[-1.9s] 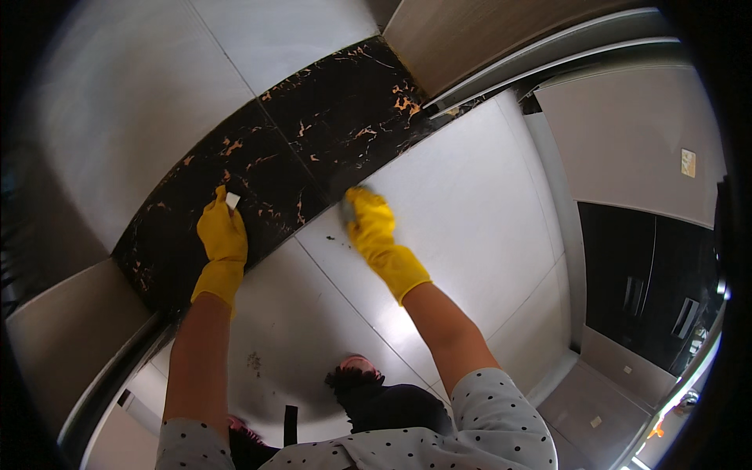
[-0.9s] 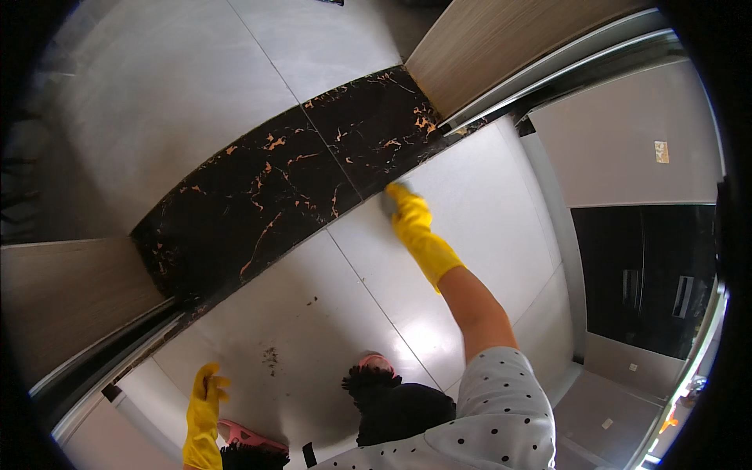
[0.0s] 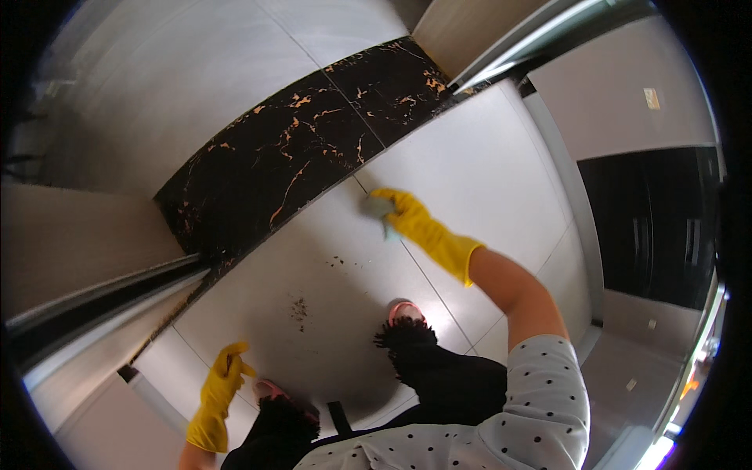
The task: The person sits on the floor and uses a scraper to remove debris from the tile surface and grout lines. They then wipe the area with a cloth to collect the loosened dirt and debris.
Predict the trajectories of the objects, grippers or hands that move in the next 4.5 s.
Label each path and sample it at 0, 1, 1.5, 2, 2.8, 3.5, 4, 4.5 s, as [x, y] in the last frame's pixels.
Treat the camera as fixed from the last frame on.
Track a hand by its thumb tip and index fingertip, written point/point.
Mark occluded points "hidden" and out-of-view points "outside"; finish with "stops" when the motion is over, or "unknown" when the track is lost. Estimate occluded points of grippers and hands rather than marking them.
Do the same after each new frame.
gray-green cloth: [378, 210] [436, 204] [315, 291] [325, 290] [309, 243] [321, 303] [370, 341] [323, 363]
red-handled scraper: hidden hidden [232, 332] [211, 334] [214, 337] [223, 337] [229, 335] [220, 334]
left hand: [238, 358]/[244, 349] [243, 337]/[251, 328] [241, 328]/[250, 318] [222, 331]/[229, 318] [222, 334]/[230, 322] [231, 334]/[239, 323] [239, 331]/[247, 320] [230, 329]/[236, 316]
right hand: [387, 215]/[372, 195] [442, 218]/[430, 196] [333, 298]/[318, 284] [334, 292]/[322, 275] [319, 262]/[299, 245] [350, 317]/[337, 297] [368, 350]/[370, 327] [326, 378]/[319, 359]

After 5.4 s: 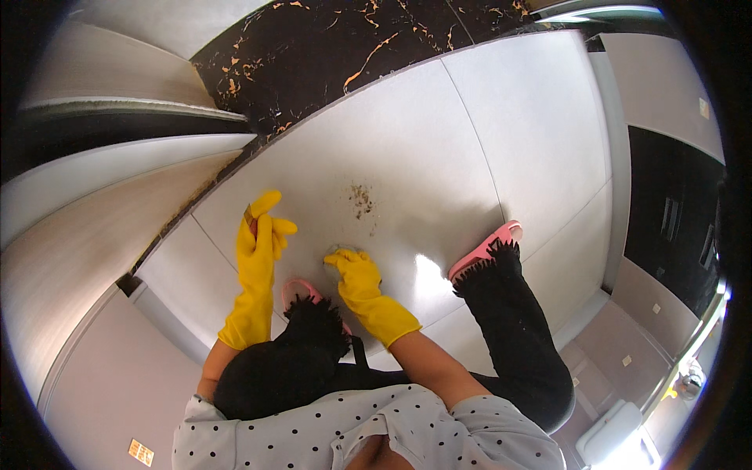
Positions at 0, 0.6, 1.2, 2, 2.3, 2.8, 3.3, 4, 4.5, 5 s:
gray-green cloth: [337, 260] [354, 285] [363, 255] [350, 257] [360, 246] [355, 246] [334, 258] [341, 305] [347, 276] [407, 268]
red-handled scraper: [253, 224] [250, 226] [307, 240] [287, 225] [276, 233] [300, 239] [315, 251] [249, 231] [247, 224] [248, 222]
left hand: [264, 216]/[273, 199] [262, 216]/[272, 202] [327, 248]/[334, 233] [306, 214]/[315, 212] [300, 223]/[305, 220] [329, 243]/[328, 221] [326, 267]/[334, 230] [271, 219]/[264, 194] [269, 213]/[265, 191] [268, 211]/[266, 191]
right hand: [344, 270]/[328, 252] [360, 291]/[354, 275] [369, 236]/[352, 226] [348, 239]/[335, 234] [372, 222]/[353, 224] [354, 244]/[347, 224] [344, 261]/[333, 239] [347, 312]/[342, 307] [348, 279]/[342, 276] [397, 267]/[405, 259]

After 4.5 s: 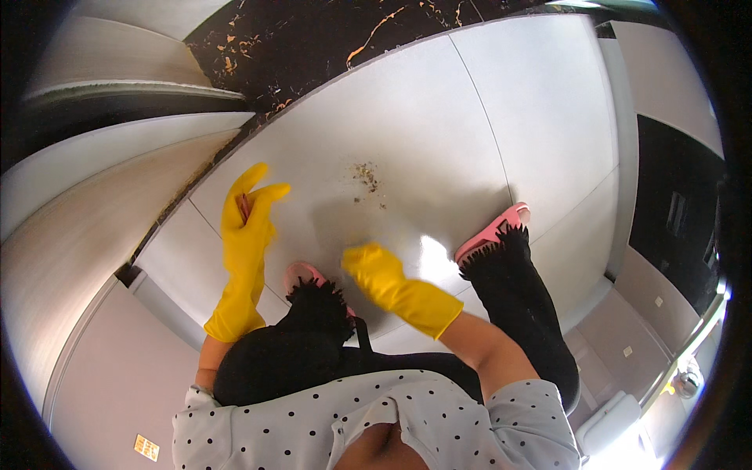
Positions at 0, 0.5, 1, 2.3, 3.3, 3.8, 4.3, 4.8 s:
gray-green cloth: [350, 258] [412, 250] [454, 209] [379, 169] [434, 187] [389, 149] [399, 187] [392, 264]
red-handled scraper: [244, 208] [246, 205] [248, 202] [263, 196] [264, 236] [241, 395] [348, 378] [390, 345]
left hand: [267, 196]/[262, 173] [266, 194]/[264, 172] [267, 196]/[267, 175] [271, 202]/[286, 185] [268, 238]/[288, 228] [246, 392]/[242, 363] [350, 377]/[360, 362] [390, 348]/[403, 334]
right hand: [351, 262]/[345, 258] [401, 249]/[409, 241] [442, 201]/[448, 202] [382, 176]/[381, 162] [418, 177]/[416, 170] [395, 153]/[370, 143] [387, 182]/[372, 176] [376, 268]/[379, 265]

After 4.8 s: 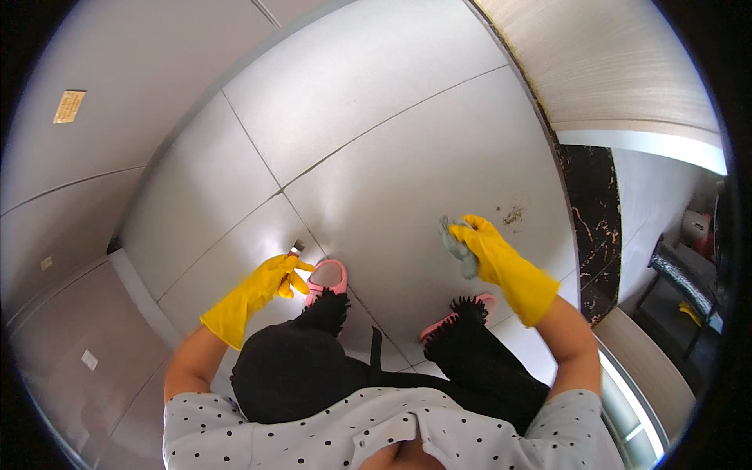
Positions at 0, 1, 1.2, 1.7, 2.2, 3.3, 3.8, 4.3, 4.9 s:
gray-green cloth: [458, 247] [449, 251] [430, 239] [436, 235] [429, 243] [424, 261] [385, 232] [386, 249] [330, 218]
red-handled scraper: [293, 255] [405, 218] [390, 208] [376, 196] [400, 217] [375, 198] [332, 228] [374, 236] [308, 198]
left hand: [294, 255]/[309, 269] [424, 236]/[416, 234] [412, 224]/[406, 212] [407, 212]/[403, 207] [415, 246]/[415, 210] [378, 211]/[384, 196] [350, 227]/[353, 202] [370, 241]/[382, 229] [312, 203]/[322, 192]
right hand: [452, 232]/[451, 234] [486, 244]/[475, 237] [467, 237]/[455, 240] [447, 239]/[461, 234] [432, 260]/[453, 255] [423, 259]/[423, 242] [384, 230]/[383, 211] [373, 247]/[371, 235] [338, 219]/[350, 207]

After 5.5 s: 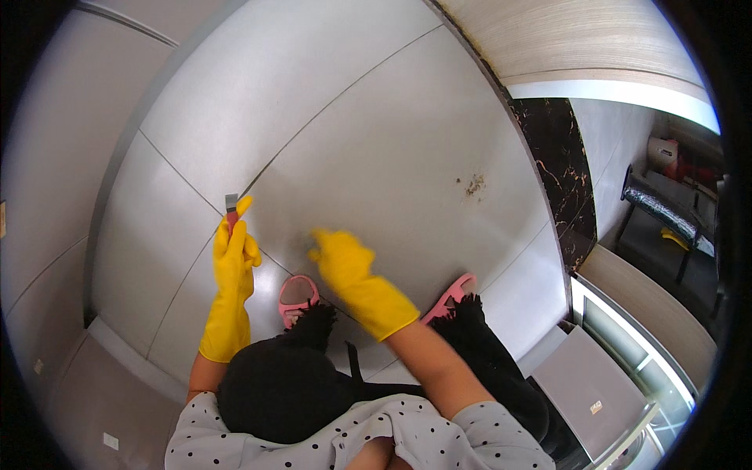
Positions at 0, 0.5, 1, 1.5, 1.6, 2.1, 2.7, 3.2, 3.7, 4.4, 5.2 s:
gray-green cloth: [314, 243] [339, 252] [294, 188] [217, 116] [259, 103] [259, 163] [261, 92] [311, 182] [284, 225] [425, 201] [510, 236]
red-handled scraper: [231, 217] [231, 217] [225, 213] [238, 205] [240, 205] [240, 205] [246, 205] [236, 205] [231, 206] [316, 163] [414, 199]
left hand: [240, 222]/[246, 204] [241, 219]/[244, 202] [231, 209]/[224, 189] [240, 210]/[234, 185] [242, 211]/[235, 185] [243, 212]/[235, 184] [245, 212]/[237, 184] [240, 210]/[232, 183] [236, 203]/[229, 179] [314, 159]/[327, 143] [425, 201]/[423, 177]
right hand: [318, 251]/[324, 233] [350, 258]/[352, 236] [298, 200]/[315, 176] [236, 123]/[249, 109] [273, 113]/[287, 101] [274, 168]/[285, 146] [266, 98]/[276, 85] [318, 185]/[329, 162] [309, 230]/[310, 210] [423, 211]/[435, 184] [519, 238]/[520, 221]

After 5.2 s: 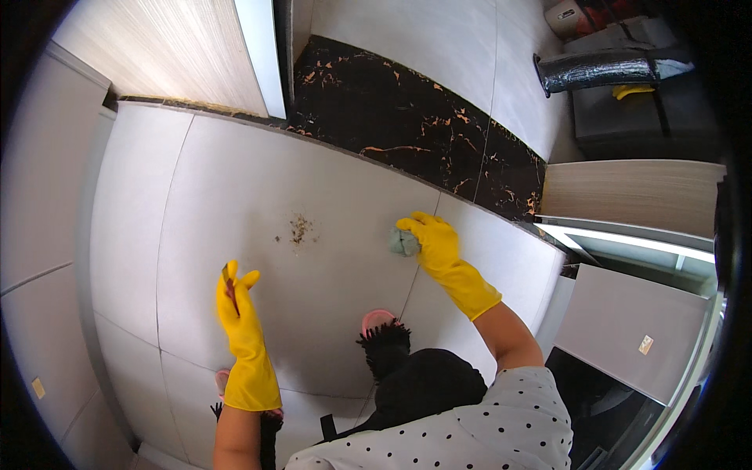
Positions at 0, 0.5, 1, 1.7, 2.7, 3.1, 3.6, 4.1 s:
gray-green cloth: [404, 241] [384, 240] [386, 229] stops
red-handled scraper: [229, 286] [229, 272] [316, 281] [350, 260] [367, 252] [368, 255] [375, 248] [401, 240]
left hand: [239, 282]/[231, 262] [240, 273]/[243, 254] [311, 291]/[326, 270] [259, 246]/[248, 222] [317, 243]/[327, 222] [249, 164]/[258, 149] [299, 221]/[309, 201] [359, 217]/[360, 195]
right hand: [414, 238]/[401, 221] [401, 266]/[385, 235] [321, 297]/[315, 291] [351, 265]/[346, 268] [368, 260]/[359, 261] [370, 264]/[360, 264] [379, 258]/[369, 257] [403, 249]/[390, 249]

